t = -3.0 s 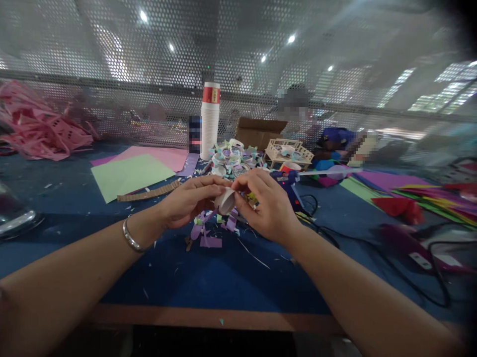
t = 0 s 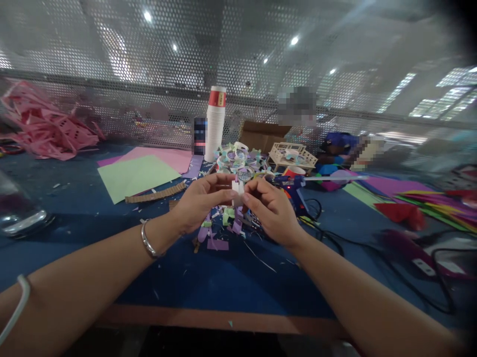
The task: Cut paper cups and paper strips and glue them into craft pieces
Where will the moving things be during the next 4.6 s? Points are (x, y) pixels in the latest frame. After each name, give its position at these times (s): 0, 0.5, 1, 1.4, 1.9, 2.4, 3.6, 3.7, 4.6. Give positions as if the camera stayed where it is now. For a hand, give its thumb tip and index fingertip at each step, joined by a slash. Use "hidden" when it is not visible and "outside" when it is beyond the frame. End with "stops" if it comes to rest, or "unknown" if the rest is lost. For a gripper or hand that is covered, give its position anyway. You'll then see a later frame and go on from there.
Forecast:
white paper cup base with purple strip: (238, 192) (238, 194) (240, 193) (239, 193) (240, 194) (235, 191) (236, 203) (236, 201) (237, 193)
left hand: (240, 193)/(237, 180) (242, 198)/(237, 184) (247, 207)/(237, 186) (246, 201)/(239, 184) (244, 199)/(237, 186) (238, 196)/(235, 181) (238, 209)/(242, 198) (237, 207)/(240, 195) (242, 203)/(239, 185)
right hand: (244, 195)/(246, 201) (244, 196)/(247, 203) (245, 200)/(250, 204) (245, 196)/(249, 203) (244, 196)/(247, 201) (235, 207)/(242, 194) (235, 218)/(241, 205) (235, 216)/(239, 202) (239, 200)/(244, 205)

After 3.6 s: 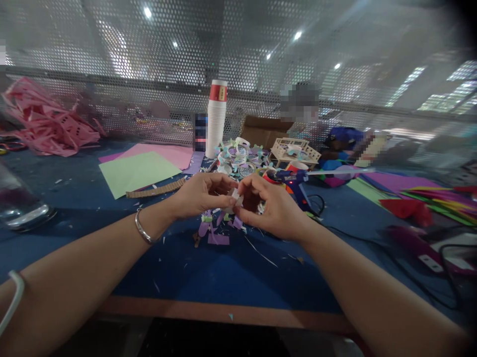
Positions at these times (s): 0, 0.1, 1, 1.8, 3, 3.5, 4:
white paper cup base with purple strip: (236, 196) (236, 195) (237, 187) (237, 185) (235, 185) (234, 186) (230, 186)
left hand: (239, 202)/(243, 192) (238, 201)/(241, 189) (242, 196)/(240, 179) (240, 189)/(233, 178) (234, 177)/(239, 179) (239, 191)/(240, 184) (232, 189)/(229, 186)
right hand: (236, 211)/(242, 199) (235, 210)/(240, 195) (240, 193)/(245, 198) (242, 186)/(245, 191) (246, 180)/(250, 174) (241, 184)/(244, 182) (252, 175)/(253, 184)

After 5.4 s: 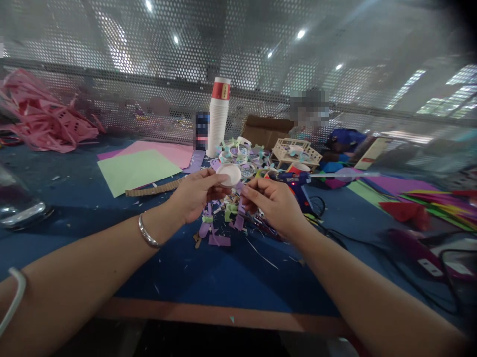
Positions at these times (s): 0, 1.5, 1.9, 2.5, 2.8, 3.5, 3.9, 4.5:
white paper cup base with purple strip: (230, 176) (241, 184) (242, 185) (243, 185) (239, 180) (228, 169) (222, 169) (223, 179)
left hand: (231, 176)/(227, 175) (239, 188)/(234, 190) (242, 192)/(229, 192) (242, 194)/(236, 183) (240, 179)/(236, 178) (230, 171)/(224, 172) (226, 171)/(221, 173) (224, 182)/(224, 176)
right hand: (240, 187)/(245, 198) (236, 200)/(243, 174) (236, 203)/(242, 175) (236, 202)/(242, 175) (235, 197)/(244, 172) (243, 186)/(246, 196) (239, 189)/(242, 199) (246, 188)/(249, 195)

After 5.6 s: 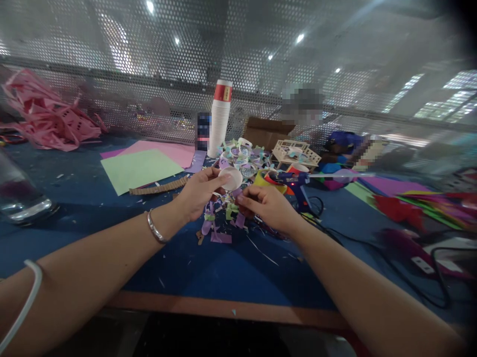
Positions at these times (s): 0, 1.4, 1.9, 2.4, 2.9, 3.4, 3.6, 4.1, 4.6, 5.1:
white paper cup base with purple strip: (230, 178) (219, 179) (222, 182) (219, 182) (221, 177) (225, 179) (226, 180) (227, 181) stops
blue hot glue gun: (297, 181) (297, 181) (297, 181) (297, 181) (297, 181) (294, 178) (294, 177) (289, 172) (284, 175) (283, 176)
left hand: (232, 176)/(227, 179) (220, 181)/(217, 172) (222, 183)/(220, 175) (217, 182)/(217, 175) (217, 173)/(218, 172) (221, 177)/(222, 175) (223, 177)/(223, 175) (224, 177)/(226, 176) stops
right hand: (234, 197)/(243, 208) (249, 210)/(255, 213) (248, 216)/(256, 220) (248, 226)/(258, 226) (285, 192)/(298, 198) (285, 190)/(304, 196) (284, 188)/(301, 198) (274, 183)/(277, 184) (272, 187)/(272, 188) (273, 188)/(282, 195)

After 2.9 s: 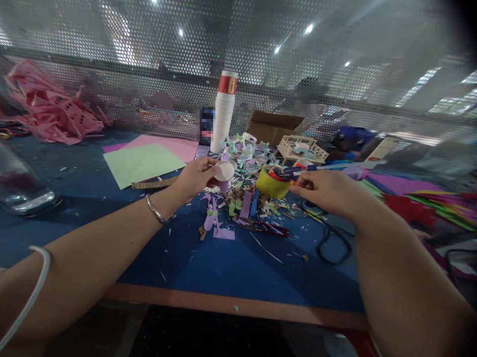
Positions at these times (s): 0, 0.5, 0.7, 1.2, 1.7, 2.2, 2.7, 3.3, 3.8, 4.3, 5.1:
white paper cup base with purple strip: (224, 173) (228, 175) (229, 175) (231, 176) (232, 178) (231, 179) (231, 180) (230, 169) (229, 171) (230, 172) (227, 163)
left hand: (221, 168)/(221, 167) (225, 172)/(225, 170) (227, 172)/(227, 171) (228, 172)/(230, 171) (231, 173)/(231, 171) (229, 173)/(231, 172) (229, 172)/(231, 172) (225, 163)/(230, 158) (226, 168)/(226, 168) (227, 169)/(228, 169) (223, 161)/(224, 159)
right hand: (290, 188)/(303, 194) (290, 186)/(310, 193) (289, 185)/(307, 195) (280, 179)/(282, 180) (277, 183)/(278, 184) (279, 184)/(288, 192) (279, 184)/(289, 193) (280, 184)/(294, 196) (279, 181)/(279, 186) (277, 184)/(296, 199) (281, 180)/(283, 186)

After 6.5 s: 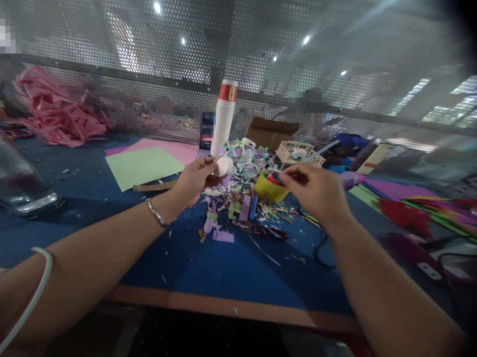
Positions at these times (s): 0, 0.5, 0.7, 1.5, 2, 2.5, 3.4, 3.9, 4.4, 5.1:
white paper cup base with purple strip: (224, 167) (226, 169) (226, 169) (230, 174) (231, 175) (236, 178) (240, 184) (241, 184) (235, 177) (229, 172)
left hand: (219, 165)/(220, 164) (222, 167)/(222, 165) (222, 167)/(222, 165) (225, 170)/(225, 171) (226, 171)/(226, 171) (233, 176)/(232, 174) (238, 181)/(238, 177) (238, 180)/(238, 177) (231, 175)/(230, 171) (226, 171)/(226, 168)
right hand: (281, 176)/(282, 178) (235, 212)/(228, 210) (236, 211)/(230, 213) (237, 202)/(238, 202) (239, 203)/(240, 200) (250, 187)/(256, 185) (252, 185)/(257, 186) (251, 186)/(256, 184) (255, 181)/(261, 178) (238, 217)/(232, 219)

